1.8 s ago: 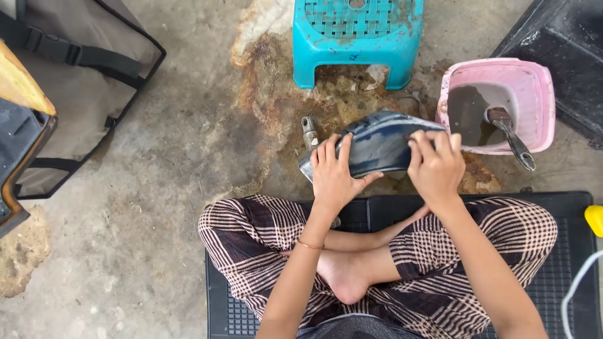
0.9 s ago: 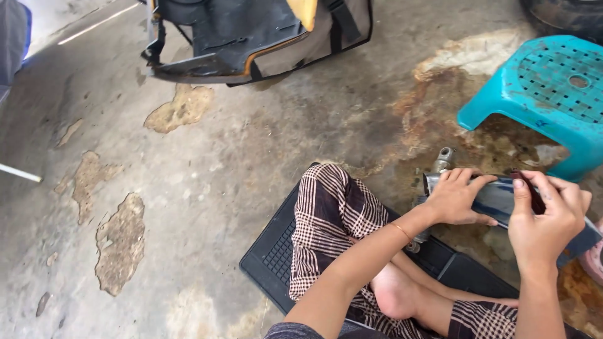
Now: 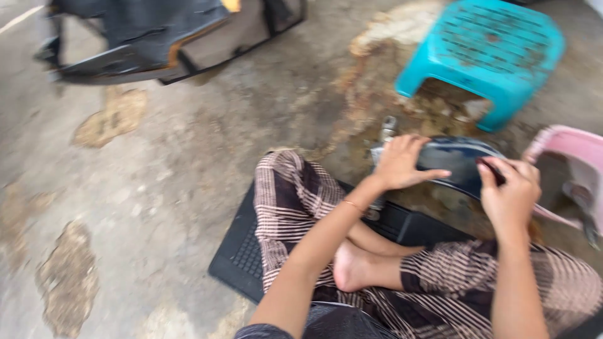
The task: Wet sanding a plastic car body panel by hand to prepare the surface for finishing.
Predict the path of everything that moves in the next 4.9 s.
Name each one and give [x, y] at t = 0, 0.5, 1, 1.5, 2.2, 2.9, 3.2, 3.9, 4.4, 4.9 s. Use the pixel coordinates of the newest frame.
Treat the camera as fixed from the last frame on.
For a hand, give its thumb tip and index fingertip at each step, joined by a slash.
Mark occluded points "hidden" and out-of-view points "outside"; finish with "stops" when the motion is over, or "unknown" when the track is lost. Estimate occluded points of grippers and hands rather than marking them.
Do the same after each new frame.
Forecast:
dark blue curved plastic body panel: [455, 165] [455, 159] [458, 157] [455, 155] [456, 153] [456, 150] [457, 150] [459, 149] [459, 149] [460, 157]
folded maroon sandpaper: [492, 170] [462, 184] [492, 181] [491, 179] [487, 181] [485, 180] [492, 176] [475, 178] [533, 176] [543, 196]
left hand: [446, 175]/[429, 140] [439, 192]/[432, 138] [444, 186]/[432, 138] [445, 182]/[430, 137] [447, 180]/[432, 135] [447, 174]/[432, 131] [449, 175]/[432, 131] [448, 175]/[433, 131] [449, 172]/[432, 130] [448, 182]/[432, 139]
right hand: [484, 165]/[487, 160] [462, 185]/[459, 181] [493, 179]/[489, 179] [495, 178]/[488, 177] [495, 185]/[487, 181] [489, 182]/[480, 177] [498, 178]/[488, 173] [478, 180]/[469, 177] [528, 172]/[529, 166] [568, 189]/[575, 188]

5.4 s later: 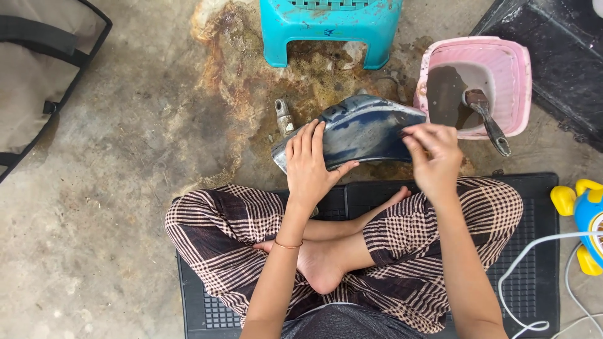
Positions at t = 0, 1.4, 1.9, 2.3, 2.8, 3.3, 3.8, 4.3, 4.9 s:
folded maroon sandpaper: [411, 136] [371, 144] [375, 141] [356, 149] [390, 141] [371, 150] [357, 153] [388, 143] [395, 122]
right hand: [407, 137]/[407, 131] [378, 145]/[376, 142] [383, 141]/[380, 138] [362, 148]/[359, 146] [397, 144]/[395, 138] [379, 149]/[377, 146] [365, 151]/[362, 149] [396, 147]/[393, 141] [400, 124]/[403, 126]

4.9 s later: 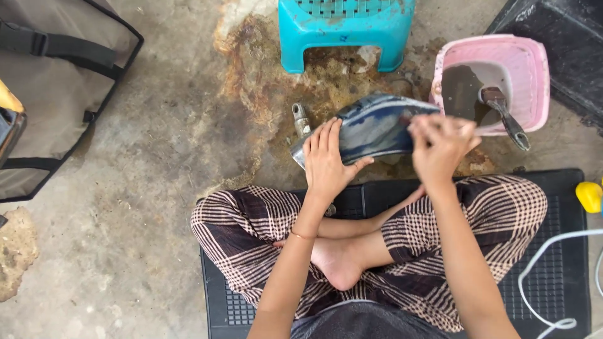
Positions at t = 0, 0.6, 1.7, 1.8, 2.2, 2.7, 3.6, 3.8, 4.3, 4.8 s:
folded maroon sandpaper: [410, 121] [386, 130] [401, 120] [370, 150] [392, 133] [375, 150] [385, 141] [394, 121] [359, 153] [402, 119]
left hand: [372, 159]/[340, 120] [371, 159]/[340, 121] [370, 159]/[339, 119] [370, 165]/[339, 122] [372, 164]/[341, 123] [372, 165]/[339, 124] [370, 166]/[340, 126] [371, 163]/[341, 124] [368, 172]/[341, 130] [370, 163]/[339, 125]
right hand: [414, 123]/[417, 124] [393, 132]/[392, 131] [401, 124]/[404, 125] [376, 152]/[376, 149] [397, 133]/[399, 135] [377, 153]/[378, 153] [387, 141]/[387, 146] [398, 125]/[400, 124] [369, 154]/[367, 154] [402, 122]/[404, 125]

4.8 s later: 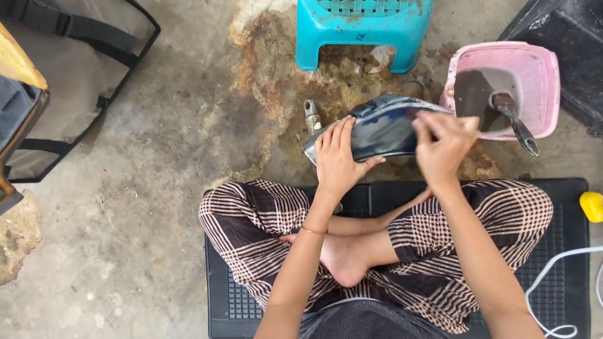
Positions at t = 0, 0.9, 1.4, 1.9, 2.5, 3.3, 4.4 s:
dark blue curved plastic body panel: [380, 127] [384, 122] [386, 125] [386, 124] [384, 121] [384, 119] [382, 113]
folded maroon sandpaper: [416, 116] [429, 118] [426, 119] [424, 119] [417, 108] [419, 108] [390, 128]
left hand: [381, 158]/[353, 118] [382, 155]/[352, 113] [383, 153]/[352, 112] [381, 151]/[353, 108] [379, 148]/[350, 105] [371, 150]/[347, 108] [372, 145]/[351, 103]
right hand: [415, 119]/[418, 122] [429, 121]/[432, 120] [428, 122]/[432, 118] [424, 124]/[430, 120] [419, 115]/[425, 110] [421, 118]/[426, 109] [401, 131]/[393, 128]

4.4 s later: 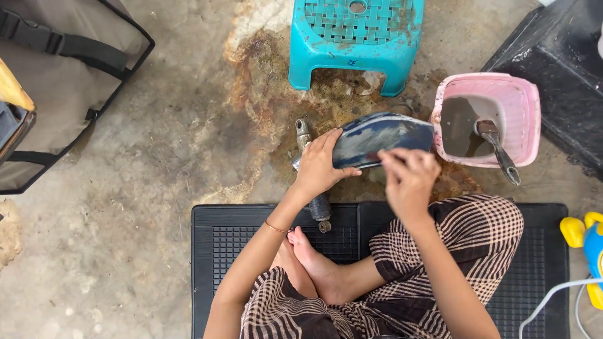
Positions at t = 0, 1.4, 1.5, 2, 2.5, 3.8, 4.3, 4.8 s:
folded maroon sandpaper: [377, 156] [392, 155] [375, 169] [382, 168] [408, 159] [373, 163] [368, 167] [398, 133]
right hand: [388, 159]/[380, 156] [403, 156]/[395, 154] [387, 169]/[379, 168] [393, 169]/[386, 168] [419, 161]/[410, 158] [388, 165]/[378, 165] [375, 169]/[370, 170] [406, 137]/[402, 134]

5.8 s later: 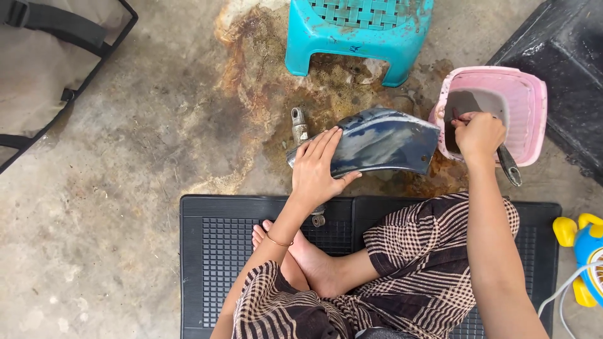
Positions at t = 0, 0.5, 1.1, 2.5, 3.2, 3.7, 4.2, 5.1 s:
folded maroon sandpaper: [456, 117] [485, 102] [488, 124] [483, 144] [477, 147] [478, 147] [476, 137] [454, 134]
right hand: [455, 120]/[461, 117] [490, 96]/[498, 96] [494, 122]/[500, 118] [488, 146]/[494, 140] [481, 148]/[491, 147] [483, 149]/[493, 148] [480, 139]/[485, 131] [451, 138]/[454, 132]

